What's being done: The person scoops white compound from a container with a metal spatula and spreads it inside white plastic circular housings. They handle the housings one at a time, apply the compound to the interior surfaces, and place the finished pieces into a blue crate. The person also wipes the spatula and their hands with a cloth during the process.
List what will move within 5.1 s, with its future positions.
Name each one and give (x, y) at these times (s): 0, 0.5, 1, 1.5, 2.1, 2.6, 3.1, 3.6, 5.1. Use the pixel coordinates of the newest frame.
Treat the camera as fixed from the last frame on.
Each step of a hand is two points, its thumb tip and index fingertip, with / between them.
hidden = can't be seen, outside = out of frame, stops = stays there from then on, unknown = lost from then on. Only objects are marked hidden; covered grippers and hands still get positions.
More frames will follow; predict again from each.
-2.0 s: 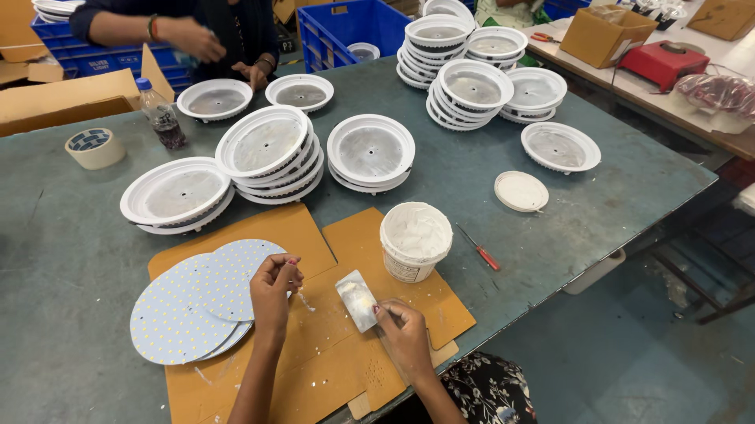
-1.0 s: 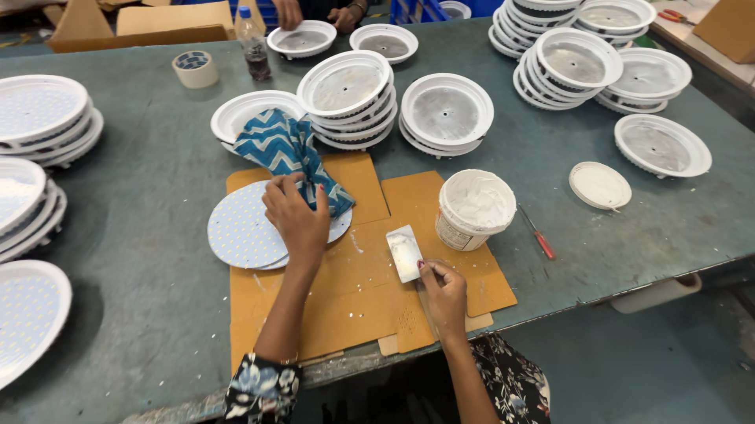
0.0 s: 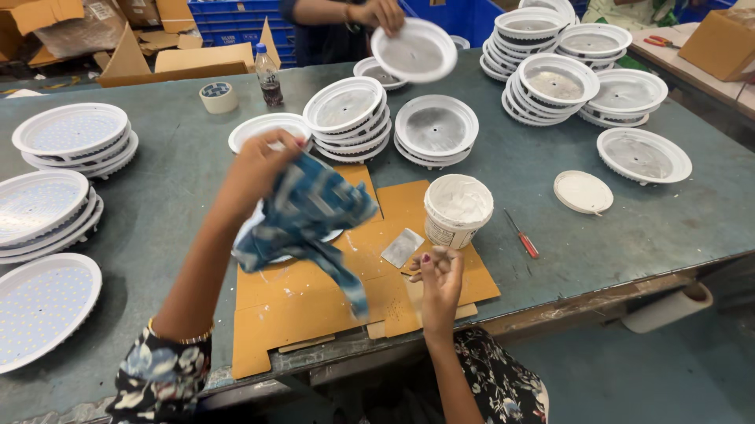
blue zigzag-patterned cloth: (307, 218) (348, 269) (354, 290) (359, 278) (373, 260) (360, 259) (378, 260) (385, 263) (359, 270)
left hand: (303, 142)/(302, 156) (301, 175)/(311, 176) (337, 255)/(364, 255) (294, 251)/(324, 241) (320, 252)/(364, 239) (338, 253)/(367, 245) (357, 270)/(377, 249) (373, 279)/(370, 262) (353, 278)/(349, 252)
right hand: (424, 257)/(432, 247) (402, 255)/(438, 218) (420, 222)/(443, 197) (444, 219)/(471, 194) (355, 275)/(398, 211) (316, 311)/(348, 254) (343, 284)/(364, 234) (356, 290)/(353, 264) (337, 323)/(363, 262)

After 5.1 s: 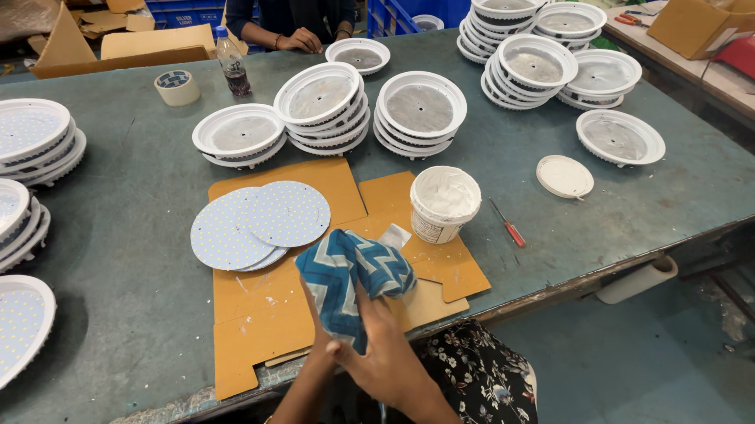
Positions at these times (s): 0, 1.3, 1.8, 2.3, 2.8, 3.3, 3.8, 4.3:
blue zigzag-patterned cloth: (350, 278) (401, 272) (387, 286) (363, 291) (301, 283) (418, 314) (401, 330) (386, 320)
left hand: (344, 284)/(337, 257) (380, 301)/(374, 273) (379, 282)/(381, 262) (358, 272)/(367, 257) (288, 247)/(307, 229) (450, 346)/(450, 323) (451, 356)/(440, 342) (403, 307)/(401, 281)
right hand: (332, 342)/(355, 269) (365, 311)/(366, 282) (340, 351)/(362, 303) (427, 315)/(373, 283) (495, 265)/(424, 237) (504, 300)/(453, 240) (483, 349)/(446, 263) (426, 395)/(400, 289)

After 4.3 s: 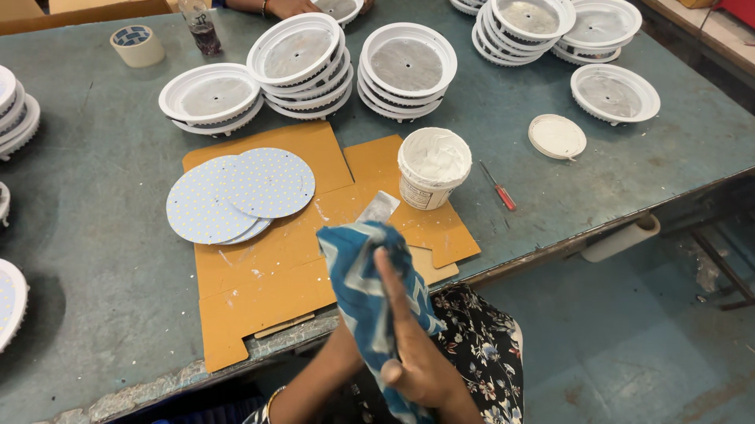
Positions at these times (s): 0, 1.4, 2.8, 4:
blue zigzag-patterned cloth: (372, 289) (344, 292) (394, 325) (391, 284)
left hand: (390, 273)/(387, 247) (371, 283)/(366, 251) (402, 307)/(396, 278) (378, 247)/(388, 241)
right hand: (412, 367)/(385, 256) (454, 262)/(419, 342) (383, 353)/(369, 363) (433, 278)/(393, 304)

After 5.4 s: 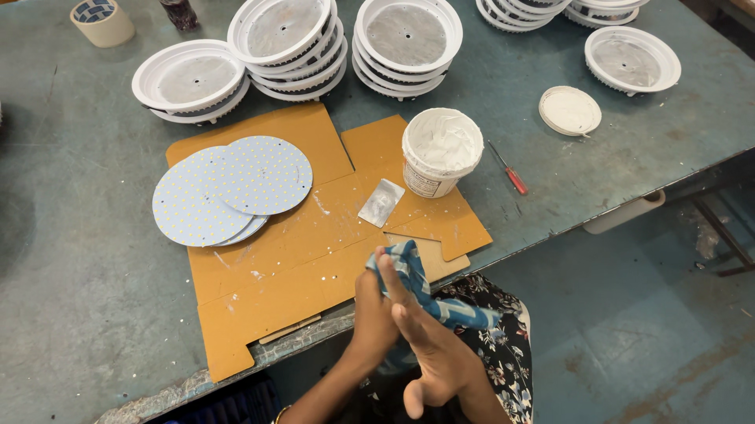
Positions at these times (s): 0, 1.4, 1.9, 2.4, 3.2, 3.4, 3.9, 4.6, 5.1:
blue zigzag-patterned cloth: (413, 289) (383, 247) (381, 271) (378, 271) (398, 261) (433, 258) (480, 277) (429, 315) (421, 382)
left hand: (399, 286)/(385, 273) (383, 251)/(389, 254) (341, 239)/(368, 243) (366, 247)/(377, 237) (388, 241)/(395, 230) (441, 319)/(442, 272) (434, 370)/(424, 343) outside/(399, 416) outside
right hand: (403, 414)/(386, 306) (402, 375)/(390, 265) (364, 375)/(347, 286) (364, 325)/(387, 254) (413, 297)/(404, 280) (457, 264)/(453, 252) (503, 276)/(499, 265) (440, 342)/(431, 327) (437, 420)/(445, 405)

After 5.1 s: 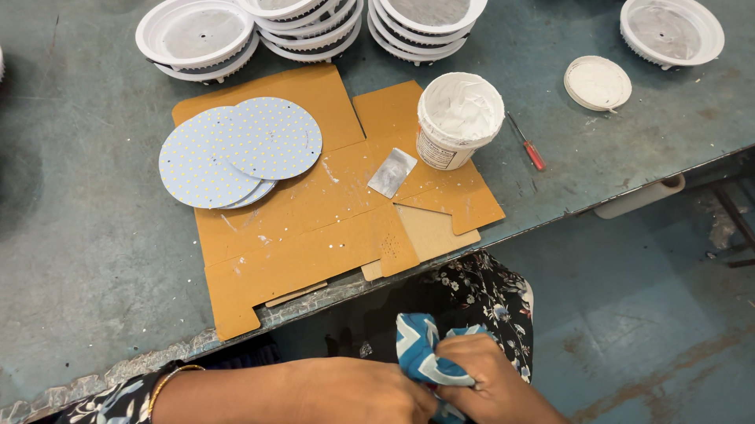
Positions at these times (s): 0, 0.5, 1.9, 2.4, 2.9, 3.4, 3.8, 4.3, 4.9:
blue zigzag-patterned cloth: (431, 353) (444, 298) (386, 288) (411, 258) (359, 269) (284, 244) (438, 274) (449, 283) (428, 295)
left hand: outside/(378, 420) (325, 265)/(353, 270) (396, 224)/(395, 239) (391, 257)/(376, 237) (314, 215)/(344, 210) (273, 232)/(287, 227) (448, 299)/(459, 279) (455, 282)/(456, 258) (428, 249)/(422, 232)
right hand: (446, 391)/(454, 377) (468, 282)/(460, 281) (360, 301)/(362, 290) (395, 278)/(397, 240) (425, 328)/(365, 282) (503, 241)/(432, 219) (448, 284)/(412, 272) (447, 295)/(414, 279) (434, 334)/(404, 293)

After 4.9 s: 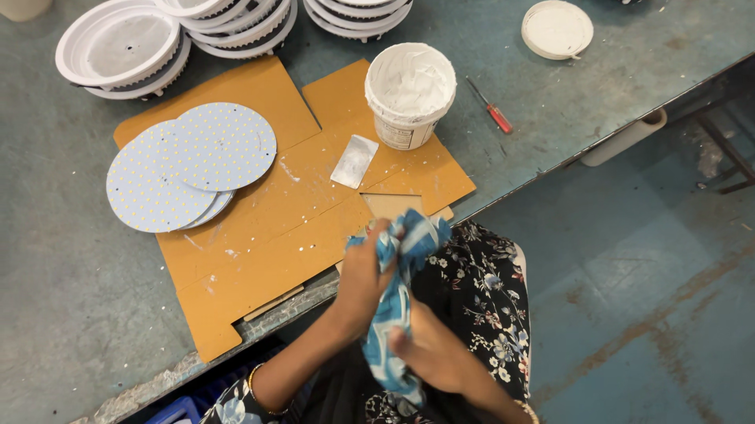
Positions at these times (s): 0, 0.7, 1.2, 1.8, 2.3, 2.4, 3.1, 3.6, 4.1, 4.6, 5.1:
blue zigzag-patterned cloth: (395, 289) (319, 260) (309, 258) (383, 226) (348, 160) (353, 168) (352, 152) (349, 148) (409, 204) (467, 202) (484, 212)
flat metal spatula: (354, 161) (354, 161) (354, 161) (354, 161) hidden hidden hidden hidden (351, 168) (353, 162) (337, 174)
left hand: (392, 240)/(384, 223) (277, 233)/(318, 231) (262, 231)/(307, 222) (341, 234)/(333, 211) (349, 222)/(342, 190) (351, 219)/(341, 186) (361, 214)/(346, 184) (365, 215)/(352, 189) (359, 191)/(334, 175) (349, 186)/(339, 180) (320, 173)/(315, 181)
right hand: (395, 332)/(370, 291) (390, 280)/(409, 212) (398, 283)/(396, 223) (409, 225)/(388, 194) (338, 168)/(339, 145) (344, 185)/(344, 162) (342, 166)/(343, 148) (342, 163)/(347, 141) (435, 191)/(417, 190) (489, 193)/(464, 186) (512, 199)/(488, 190)

